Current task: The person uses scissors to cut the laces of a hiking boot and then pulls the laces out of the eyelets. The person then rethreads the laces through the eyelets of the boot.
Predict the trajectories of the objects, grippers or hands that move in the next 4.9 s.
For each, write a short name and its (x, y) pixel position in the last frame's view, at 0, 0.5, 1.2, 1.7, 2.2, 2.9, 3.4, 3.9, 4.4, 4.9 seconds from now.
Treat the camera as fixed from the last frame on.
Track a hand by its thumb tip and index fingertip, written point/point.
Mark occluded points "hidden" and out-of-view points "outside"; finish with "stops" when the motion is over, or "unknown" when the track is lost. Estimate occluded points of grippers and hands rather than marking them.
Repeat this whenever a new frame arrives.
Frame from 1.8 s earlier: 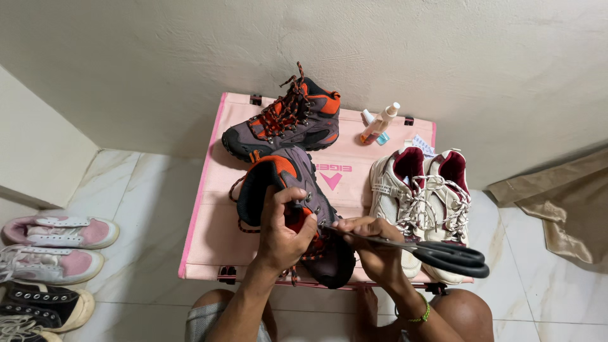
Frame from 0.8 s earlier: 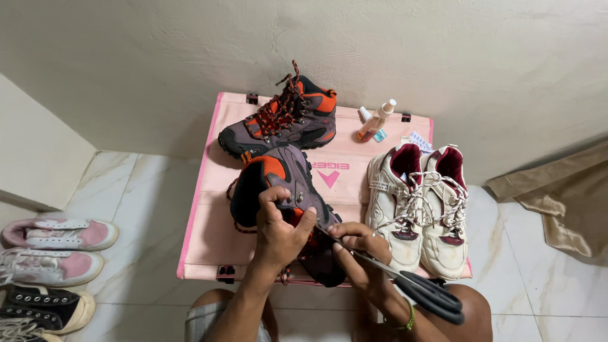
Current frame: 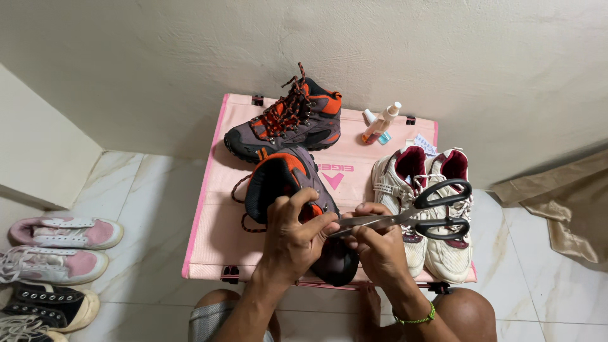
black-handled scissors: (403, 219) (401, 230) (409, 224) (409, 225) (407, 227) (403, 239) (397, 239) (393, 240) (396, 229) (394, 237)
left hand: (336, 221)/(335, 215) (322, 214)/(284, 201) (309, 206)/(287, 195) (315, 208)/(302, 227) (308, 220)/(325, 203) (312, 213)/(324, 202) (315, 209)/(322, 201) (313, 217)/(320, 203) (304, 217)/(322, 203) (318, 218)/(325, 202)
right hand: (354, 229)/(361, 210) (356, 224)/(364, 220) (357, 216)/(365, 210) (364, 212)/(371, 216) (360, 214)/(368, 217) (361, 222)/(366, 221) (356, 221)/(351, 221) (352, 223)/(357, 221) (351, 219)/(361, 214) (351, 218)/(357, 218)

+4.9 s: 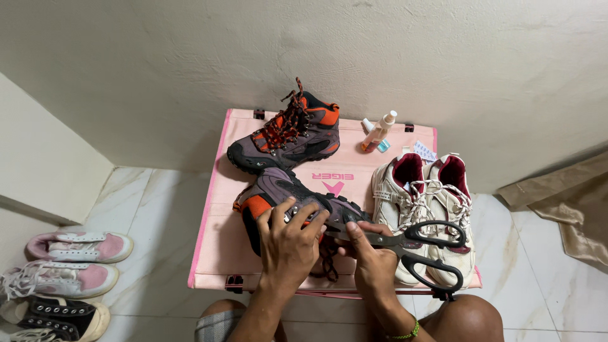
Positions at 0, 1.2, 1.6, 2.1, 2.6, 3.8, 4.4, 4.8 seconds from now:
black-handled scissors: (395, 244) (400, 228) (403, 238) (403, 238) (394, 245) (393, 233) (400, 231) (397, 235)
left hand: (320, 226)/(325, 211) (330, 222)/(328, 218) (298, 218)/(318, 208) (295, 221)/(320, 209) (309, 214)/(322, 207) (323, 231)/(323, 211) (296, 219)/(318, 208) (297, 218)/(320, 210)
right hand: (352, 226)/(359, 226) (380, 237)/(343, 216) (377, 242)/(348, 220) (376, 244)/(349, 222) (366, 246)/(344, 219) (366, 229)/(356, 227) (364, 229)/(349, 226) (366, 240)/(345, 229)

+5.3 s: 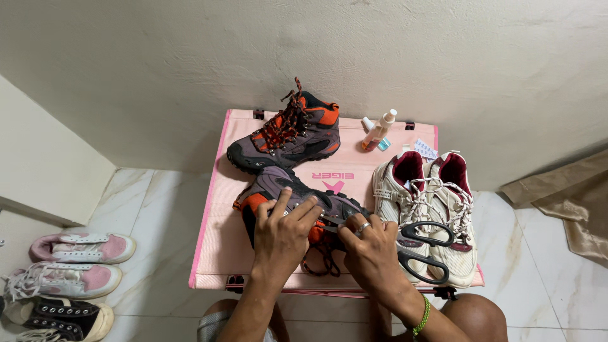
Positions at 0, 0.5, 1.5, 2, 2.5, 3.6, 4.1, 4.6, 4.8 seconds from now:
black-handled scissors: (387, 240) (391, 238) (395, 240) (398, 239) (397, 237) (399, 246) (392, 249) stops
right hand: (358, 243)/(340, 232) (359, 236)/(342, 228) (364, 242)/(346, 234) (361, 240)/(344, 228) (361, 237)/(350, 228) (358, 246)/(346, 244) (343, 247)/(340, 244) (347, 250)/(345, 240) (346, 249)/(341, 230)

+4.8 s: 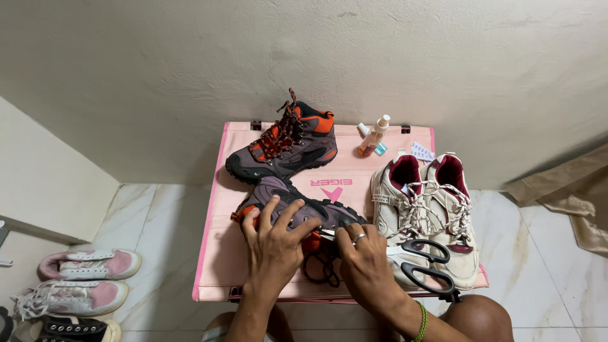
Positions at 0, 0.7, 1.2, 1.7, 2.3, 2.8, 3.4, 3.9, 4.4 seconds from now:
black-handled scissors: (391, 252) (394, 242) (391, 245) (386, 260) (386, 258) (385, 255) (380, 247) (384, 232) (383, 247)
left hand: (295, 231)/(318, 222) (315, 233)/(316, 223) (298, 226)/(314, 218) (304, 224)/(316, 218) (296, 227)/(314, 218) (293, 227)/(313, 219) (304, 234)/(310, 219) (310, 233)/(313, 221) (308, 230)/(312, 222)
right hand: (346, 256)/(340, 238) (347, 246)/(338, 242) (345, 246)/(333, 237) (330, 252)/(329, 237) (326, 250)/(328, 238) (329, 260)/(332, 259) (325, 251)/(320, 237) (331, 240)/(334, 240) (330, 247)/(331, 246)

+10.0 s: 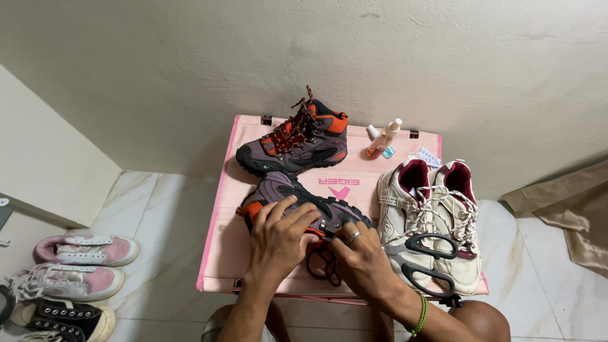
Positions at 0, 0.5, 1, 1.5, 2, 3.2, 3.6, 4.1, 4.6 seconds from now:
left hand: (312, 234)/(318, 215) (308, 219)/(320, 214) (318, 228)/(319, 216) (316, 229)/(321, 224) (304, 228)/(316, 215) (318, 228)/(314, 228) (312, 236)/(312, 236) (314, 237)/(315, 231) (316, 226)/(320, 220)
right hand: (340, 246)/(337, 248) (334, 247)/(334, 249) (337, 241)/(337, 249) (342, 239)/(335, 246) (319, 250)/(327, 252) (339, 239)/(335, 246) (333, 256)/(336, 257) (336, 240)/(338, 248) (340, 235)/(339, 243)

